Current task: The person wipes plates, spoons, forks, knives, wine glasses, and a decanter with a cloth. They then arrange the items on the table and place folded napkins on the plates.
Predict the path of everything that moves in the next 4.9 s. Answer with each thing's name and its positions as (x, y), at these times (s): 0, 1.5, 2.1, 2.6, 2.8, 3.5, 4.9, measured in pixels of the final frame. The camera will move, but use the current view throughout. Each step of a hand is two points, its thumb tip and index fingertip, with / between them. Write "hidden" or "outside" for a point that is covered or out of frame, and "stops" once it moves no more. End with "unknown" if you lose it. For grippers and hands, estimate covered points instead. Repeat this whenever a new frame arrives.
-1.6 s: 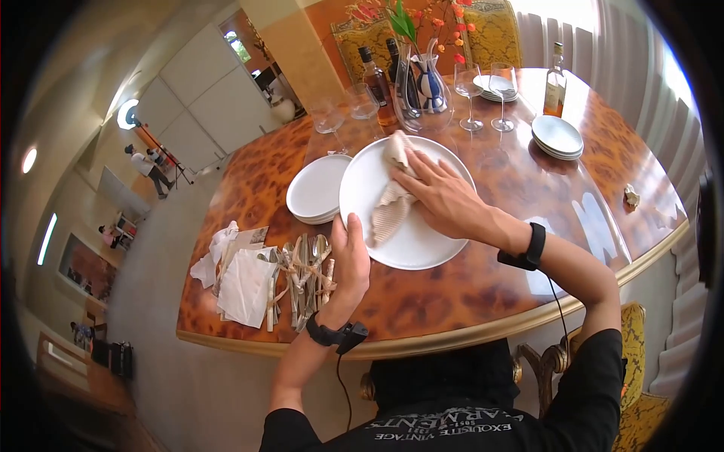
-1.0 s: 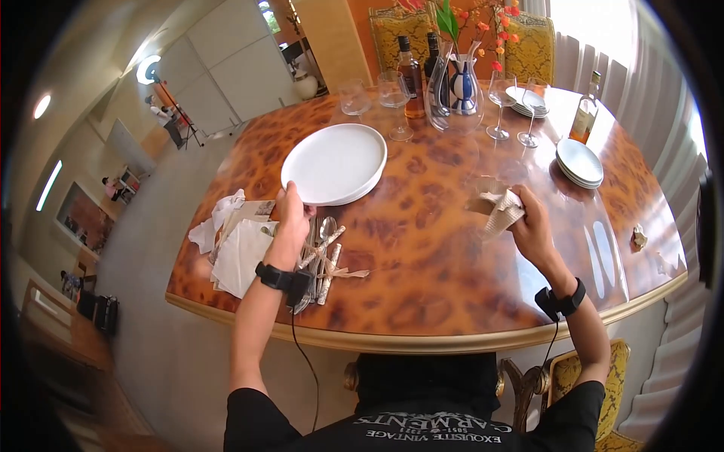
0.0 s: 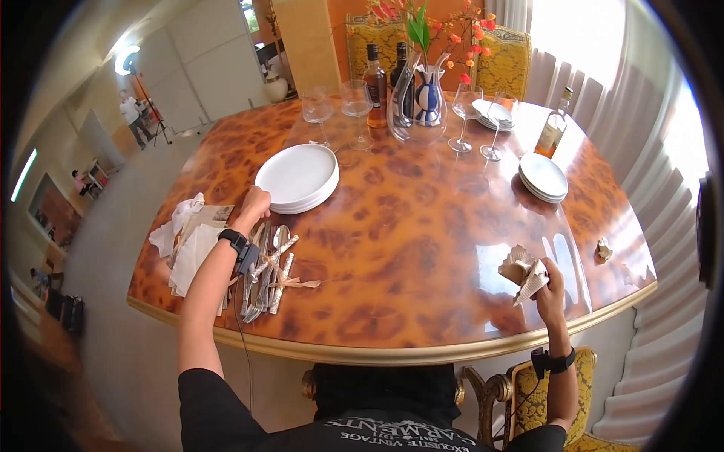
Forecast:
beige wiping cloth: (524, 273) hidden (561, 215) (442, 283) (459, 225) (407, 189) (449, 201)
small white plate: (544, 174) (544, 174) (543, 176) (394, 226) (388, 224) (394, 227) (401, 217)
left hand: (265, 192)/(267, 195) (344, 203)/(355, 208) (356, 212)/(365, 217) (348, 208)/(368, 206) (343, 205)/(361, 203) (354, 211)/(371, 203) (362, 201)/(370, 194)
right hand: (535, 270)/(532, 274) (561, 190)/(562, 202) (561, 191)/(558, 199) (432, 239)/(428, 253) (465, 196)/(459, 206) (404, 231)/(395, 199) (449, 218)/(454, 197)

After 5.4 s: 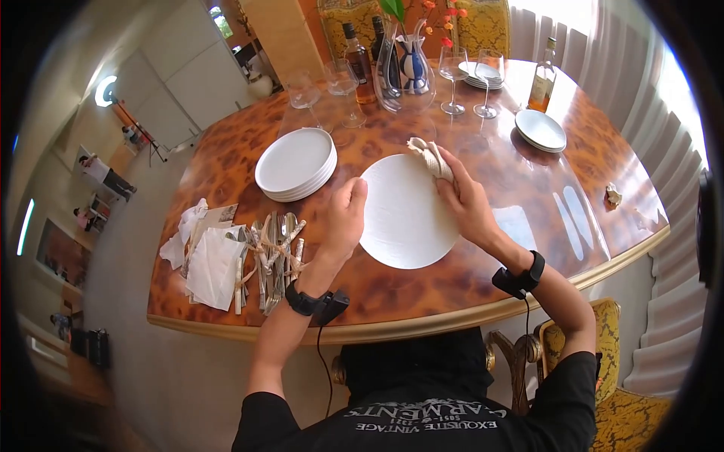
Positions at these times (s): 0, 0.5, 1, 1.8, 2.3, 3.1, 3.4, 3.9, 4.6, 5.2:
beige wiping cloth: (432, 159) (421, 171) (458, 184) (469, 211) (548, 177) (567, 158) (559, 152) (444, 226) (368, 171) (395, 165)
small white plate: (407, 211) (389, 189) (375, 164) (368, 141) (360, 138) stops
small white plate: (541, 129) (541, 129) (541, 129) (541, 129) (541, 129) (541, 126) (540, 117) (378, 188) (384, 193) (367, 173)
left hand: (362, 181)/(370, 194) (348, 184)/(357, 184) (345, 177)/(352, 175) (355, 154)/(365, 150) (353, 154)/(361, 164) (340, 184)/(352, 192) (348, 188)/(360, 195) (323, 180)/(341, 173) (331, 183)/(349, 176) (329, 189)/(331, 176)
right hand: (443, 182)/(442, 150) (439, 192)/(427, 179) (467, 195)/(460, 176) (480, 216)/(470, 207) (552, 160)/(543, 162) (562, 138)/(562, 147) (558, 127)/(555, 137) (418, 191)/(423, 208) (386, 208)/(364, 186) (402, 185)/(393, 166)

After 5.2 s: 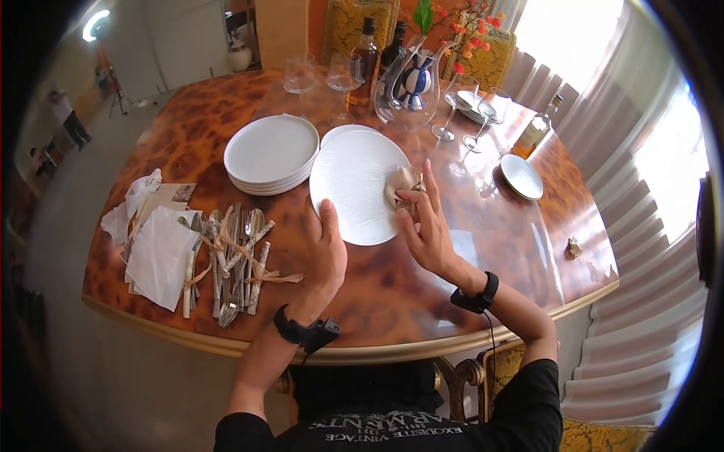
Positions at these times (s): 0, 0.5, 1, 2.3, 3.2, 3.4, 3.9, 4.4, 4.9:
beige wiping cloth: (403, 189) (414, 187) (408, 180) (416, 215) (452, 214) (433, 243) (465, 166) (394, 146) (381, 145)
small white plate: (361, 186) (373, 209) (362, 194) (381, 209) (422, 257) (399, 217) (427, 167) (362, 145) (352, 146)
left hand: (326, 200)/(325, 182) (335, 189)/(342, 179) (312, 194)/(328, 182) (329, 190)/(338, 199) (394, 228)/(398, 222) (366, 211)/(372, 212) (354, 202)/(373, 214) (327, 205)/(341, 210) (336, 210)/(349, 215)
right hand: (404, 211)/(400, 189) (419, 199)/(409, 193) (432, 191)/(420, 173) (422, 224)/(403, 226) (461, 232)/(447, 231) (441, 252)/(422, 261) (468, 184)/(455, 197) (394, 148)/(391, 162) (382, 147)/(393, 162)

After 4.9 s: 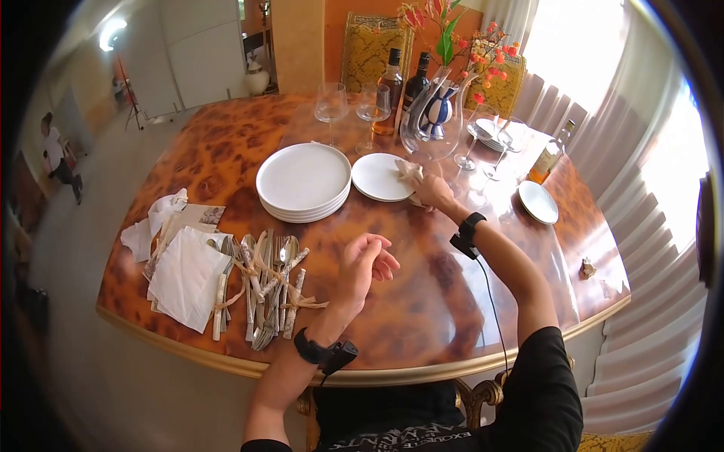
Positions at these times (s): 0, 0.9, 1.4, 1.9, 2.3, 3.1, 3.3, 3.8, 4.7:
beige wiping cloth: (409, 175) (393, 263) (395, 271) (407, 278) (406, 275) (468, 240) (468, 253) (481, 287) (421, 280)
small white plate: (539, 201) (539, 201) (539, 201) (542, 203) (548, 209) (436, 250) (453, 251) (460, 256) (466, 270)
left hand: (377, 240)/(389, 245) (390, 263)/(398, 255) (394, 261)/(395, 250) (401, 262)/(405, 259) (400, 264)/(405, 255) (459, 255)/(460, 222) (457, 278)/(458, 243) (462, 310)/(478, 276) (428, 251)/(426, 258)
right hand: (411, 178)/(420, 192) (505, 214)/(499, 208) (549, 218)/(549, 227) (551, 217)/(550, 223) (558, 221)/(553, 222) (471, 250)/(458, 250) (487, 249)/(472, 244) (489, 262)/(477, 251) (493, 270)/(484, 264)

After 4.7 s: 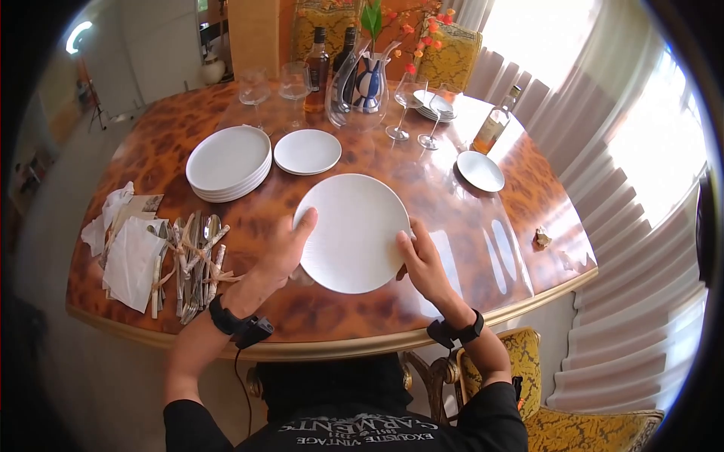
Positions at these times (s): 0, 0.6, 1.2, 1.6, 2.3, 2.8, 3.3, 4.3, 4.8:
beige wiping cloth: (315, 247) (281, 243) (276, 229) (238, 211) (278, 163) (315, 154) (326, 166) (370, 199) (376, 200)
small white plate: (352, 233) (331, 235) (292, 212) (298, 119) (315, 144) stops
small white plate: (481, 171) (481, 171) (481, 171) (481, 171) (481, 171) (481, 171) (482, 168) (339, 184) (323, 202)
left hand: (321, 217)/(329, 226) (286, 219)/(300, 217) (274, 198)/(289, 199) (214, 186)/(232, 185) (276, 157)/(278, 146) (296, 136)/(317, 140) (312, 154)/(316, 154) (350, 220)/(365, 194) (342, 221)/(368, 187)
right hand: (397, 235)/(390, 230) (376, 258)/(371, 245) (366, 226)/(359, 223) (362, 132)/(356, 135) (335, 150)/(331, 153) (499, 166)/(509, 172) (494, 185)/(493, 187) (373, 201)/(369, 194) (365, 209)/(360, 205)

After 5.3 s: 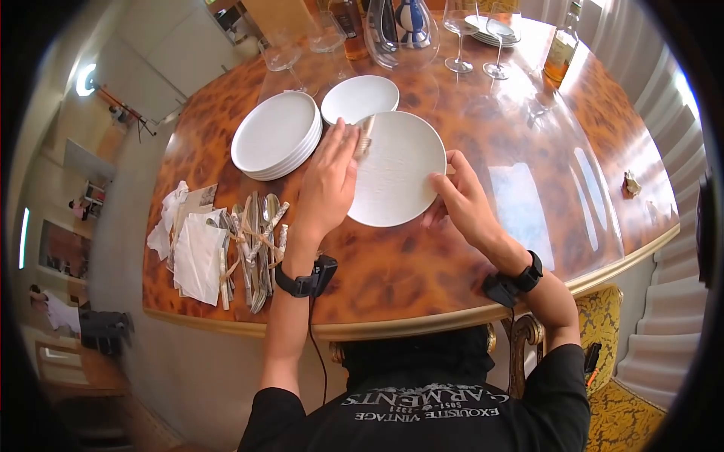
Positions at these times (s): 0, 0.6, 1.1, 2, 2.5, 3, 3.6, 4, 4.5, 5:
beige wiping cloth: (363, 137) (419, 183) (322, 192) (330, 140) (347, 173) (323, 232) (288, 191) (298, 199) (307, 190) (540, 128)
small white plate: (390, 168) (400, 155) (407, 132) (374, 212) (398, 229) (382, 182) (364, 80) (366, 94) (352, 98) (352, 98)
left hand: (356, 162)/(358, 132) (393, 204)/(419, 186) (299, 170)/(312, 160) (299, 151)/(342, 145) (347, 177)/(360, 169) (334, 164)/(345, 153) (259, 164)/(274, 164) (270, 168)/(283, 172) (288, 177)/(306, 158) (246, 202)/(270, 196)
right hand: (434, 173)/(431, 167) (444, 167)/(441, 161) (460, 154)/(455, 147) (430, 185)/(416, 173) (432, 188)/(417, 154) (435, 175)/(421, 162) (398, 74)/(390, 75) (398, 89)/(393, 94) (321, 216)/(301, 174) (568, 113)/(556, 112)

